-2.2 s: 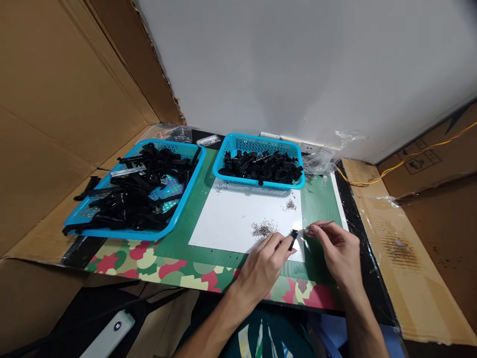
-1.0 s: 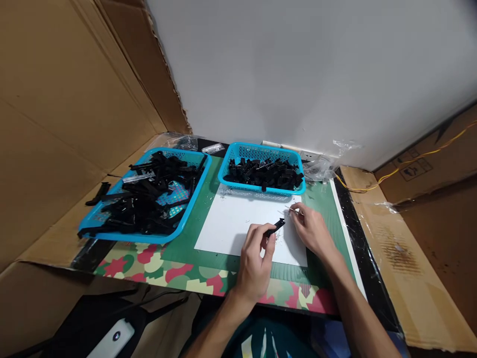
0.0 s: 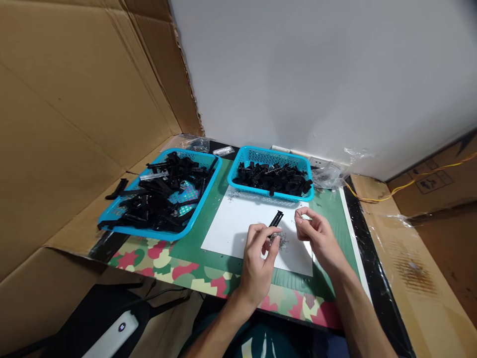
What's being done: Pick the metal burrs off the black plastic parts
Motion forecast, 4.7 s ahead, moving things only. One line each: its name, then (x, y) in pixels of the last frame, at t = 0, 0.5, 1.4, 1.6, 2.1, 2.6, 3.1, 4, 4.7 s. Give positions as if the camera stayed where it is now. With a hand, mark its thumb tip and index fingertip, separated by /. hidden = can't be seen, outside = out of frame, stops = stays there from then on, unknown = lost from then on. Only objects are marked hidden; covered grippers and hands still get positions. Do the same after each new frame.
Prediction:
long black plastic part: (274, 223) (286, 227) (262, 219) (262, 220) (263, 220) (268, 223) (269, 224) (296, 239) (291, 235)
thin metal pick tool: hidden hidden (305, 216) (304, 216) (305, 221) (295, 231) (294, 231) (312, 250) (308, 261)
left hand: (276, 238)/(281, 232) (287, 241)/(291, 236) (260, 233)/(266, 227) (259, 233)/(267, 228) (261, 233)/(268, 229) (265, 235)/(273, 232) (267, 237)/(275, 234) (294, 248)/(292, 262) (286, 250)/(283, 232)
right hand: (296, 217)/(297, 221) (298, 229)/(297, 233) (305, 218)/(301, 217) (307, 220)/(300, 215) (305, 225)/(299, 221) (290, 233)/(288, 235) (291, 234)/(291, 233) (301, 253)/(297, 251) (303, 257)/(295, 256)

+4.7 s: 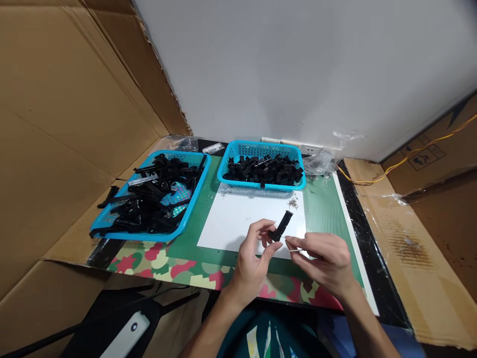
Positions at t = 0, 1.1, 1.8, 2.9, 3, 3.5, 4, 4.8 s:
long black plastic part: (282, 226) (291, 238) (283, 249) (290, 242) (289, 240) (229, 156) hidden hidden
thin metal pick tool: (298, 250) hidden hidden hidden hidden (301, 228) (305, 212) (299, 207)
left hand: (277, 241)/(273, 224) (283, 245)/(287, 237) (288, 251)/(290, 247) (286, 250)/(285, 256) (286, 249)/(287, 251) (235, 157)/(231, 154) (179, 180)/(180, 181) (173, 191)/(172, 191)
right hand: (292, 246)/(285, 246) (298, 245)/(287, 247) (302, 239)/(290, 237) (287, 243)/(286, 252) (291, 240)/(289, 248) (298, 231)/(292, 230) (313, 213)/(309, 217) (299, 210)/(296, 212)

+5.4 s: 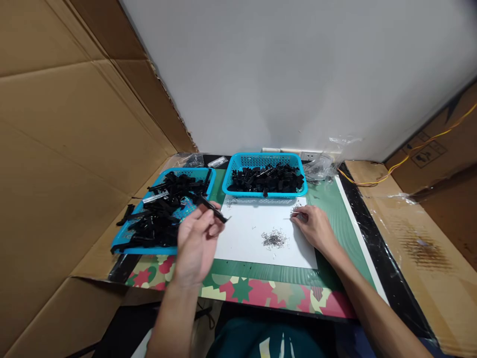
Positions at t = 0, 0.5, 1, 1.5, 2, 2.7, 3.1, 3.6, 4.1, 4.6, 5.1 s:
long black plastic part: (211, 208) (258, 227) (272, 229) (299, 248) (294, 247) (293, 240) (292, 241) (296, 245) (296, 246) (309, 251) (294, 256)
thin metal pick tool: (297, 214) (295, 214) (303, 238) (322, 250) (319, 253) (318, 276) (305, 287) (308, 288) (308, 277) (321, 270) (315, 256)
left hand: (215, 211)/(216, 207) (258, 225)/(264, 223) (274, 230)/(278, 227) (304, 250)/(308, 253) (304, 247)/(305, 255) (288, 243)/(297, 233) (286, 248)/(292, 224) (287, 251)/(293, 227) (289, 246)/(291, 221) (296, 254)/(301, 242) (294, 256)/(298, 249)
right hand: (293, 217)/(291, 217) (293, 220)/(294, 224) (296, 240)/(298, 233) (312, 253)/(314, 243) (308, 253)/(309, 257) (309, 259)/(304, 263) (300, 264)/(294, 272) (300, 268)/(295, 274) (301, 265)/(295, 261) (321, 254)/(310, 258) (314, 250)/(298, 243)

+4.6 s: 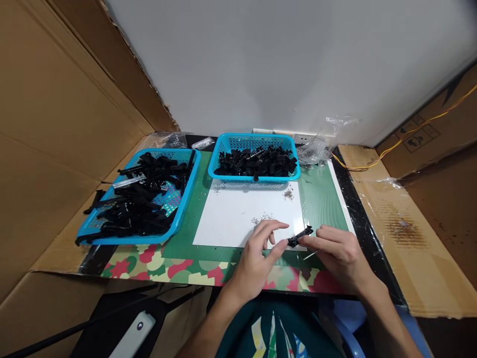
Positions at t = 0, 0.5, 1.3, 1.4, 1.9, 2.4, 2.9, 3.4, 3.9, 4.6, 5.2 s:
long black plastic part: (299, 237) (283, 242) (282, 239) (285, 239) (282, 239) (288, 232) (256, 215) (255, 223) (274, 226) (281, 228) (285, 232)
thin metal pick tool: (311, 255) (305, 241) (297, 224) (300, 222) (293, 226) (315, 212) (285, 221) (292, 223) (294, 231) (297, 252) (306, 252)
left hand: (286, 240)/(291, 228) (284, 242)/(287, 235) (282, 240)/(287, 239) (283, 241)/(287, 239) (280, 242)/(287, 239) (279, 240)/(282, 234) (253, 225)/(252, 217) (253, 229)/(256, 223) (276, 235)/(281, 244) (290, 243)/(277, 248) (297, 249)/(286, 252)
right hand: (311, 239)/(300, 243) (303, 235)/(288, 229) (289, 230)/(290, 231) (291, 227)/(293, 229) (288, 230)/(286, 237) (304, 213)/(300, 215) (281, 223)/(279, 223) (283, 223)/(285, 226) (279, 236)/(281, 239) (290, 242)/(276, 241) (291, 244)/(286, 250)

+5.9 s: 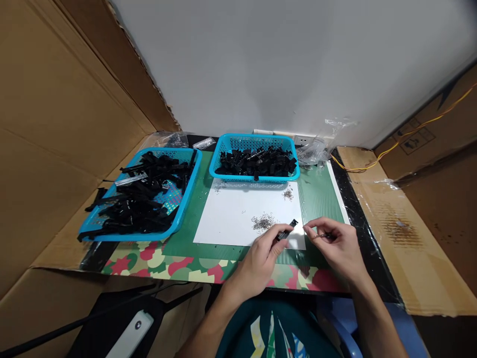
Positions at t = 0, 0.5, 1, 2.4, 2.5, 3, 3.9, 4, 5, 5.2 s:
long black plastic part: (286, 231) (289, 237) (290, 235) (290, 235) (290, 235) (289, 236) (290, 234) (290, 234) (278, 227) (278, 225)
thin metal pick tool: (317, 236) (307, 234) (306, 237) (305, 238) (305, 239) (305, 232) (303, 226) (301, 229) (295, 198) (296, 199)
right hand: (304, 228)/(303, 234) (297, 231)/(299, 237) (296, 230)/(298, 238) (295, 230)/(302, 240) (295, 231)/(302, 242) (309, 231)/(298, 230) (300, 226)/(298, 230) (297, 230)/(296, 234) (292, 199)/(293, 202) (290, 200)/(290, 201)

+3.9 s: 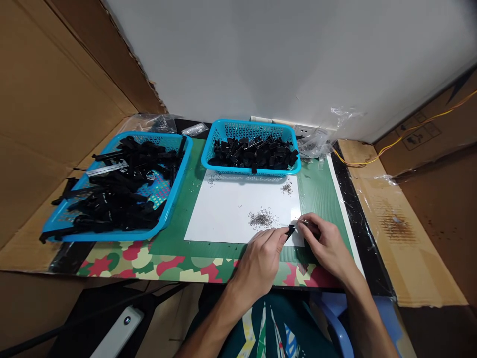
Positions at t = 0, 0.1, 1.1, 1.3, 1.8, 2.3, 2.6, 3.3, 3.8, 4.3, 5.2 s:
long black plastic part: (289, 232) (289, 232) (278, 225) (277, 222) (275, 221) (274, 221) (274, 221) (281, 228) stops
thin metal pick tool: (303, 223) (300, 226) (294, 194) (295, 194) (293, 207) (291, 227) (300, 235) (296, 219) (292, 219) (293, 220) (305, 212)
left hand: (284, 237)/(293, 230) (284, 237)/(293, 230) (280, 240)/(290, 230) (279, 239)/(289, 228) (277, 236)/(287, 226) (276, 234)/(281, 238) (276, 234)/(283, 237) (279, 234)/(283, 218) (282, 236)/(285, 225) (281, 236)/(285, 225) (284, 239)/(288, 228)
right hand: (300, 223)/(297, 227) (296, 227)/(295, 230) (291, 195)/(291, 197) (289, 195)/(289, 196) (292, 204)/(294, 209) (282, 230)/(283, 235) (288, 229)/(286, 233) (288, 221)/(287, 225) (287, 220)/(285, 224) (288, 222)/(285, 224) (298, 212)/(295, 212)

